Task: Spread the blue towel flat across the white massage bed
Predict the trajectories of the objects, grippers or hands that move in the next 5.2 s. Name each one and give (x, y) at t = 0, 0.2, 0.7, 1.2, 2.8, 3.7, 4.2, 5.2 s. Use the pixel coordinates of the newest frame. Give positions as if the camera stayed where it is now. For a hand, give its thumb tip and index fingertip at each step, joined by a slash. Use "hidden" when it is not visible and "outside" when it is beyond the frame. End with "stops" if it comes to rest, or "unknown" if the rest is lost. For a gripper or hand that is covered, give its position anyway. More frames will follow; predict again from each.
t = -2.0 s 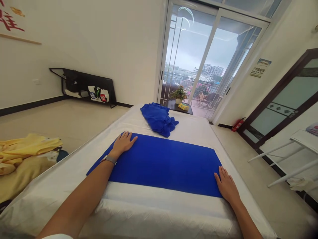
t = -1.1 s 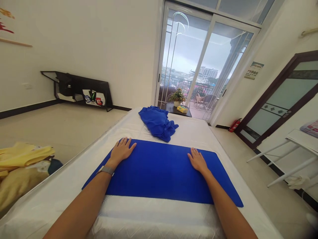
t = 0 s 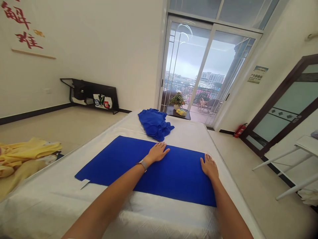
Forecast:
left hand: (168, 149)/(165, 144) (162, 149)/(159, 143) (137, 142)/(134, 137) (134, 141)/(131, 136) unknown

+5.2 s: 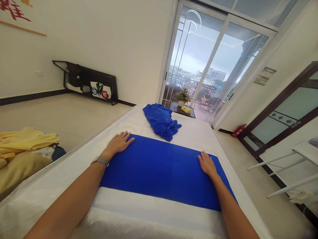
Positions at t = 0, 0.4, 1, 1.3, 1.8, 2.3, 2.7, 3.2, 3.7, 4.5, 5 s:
left hand: (132, 140)/(130, 133) (131, 140)/(129, 133) (167, 151)/(163, 143) (171, 153)/(168, 144) (139, 140)/(135, 133) (139, 139)/(134, 132) (137, 140)/(134, 133) (134, 140)/(134, 133) (164, 146)/(161, 140) (129, 141)/(124, 133) (130, 141)/(125, 134)
right hand: (198, 157)/(201, 152) (209, 159)/(213, 155) (209, 159)/(213, 155) (209, 159)/(213, 155) (209, 159)/(213, 155) (203, 157)/(204, 152) unknown

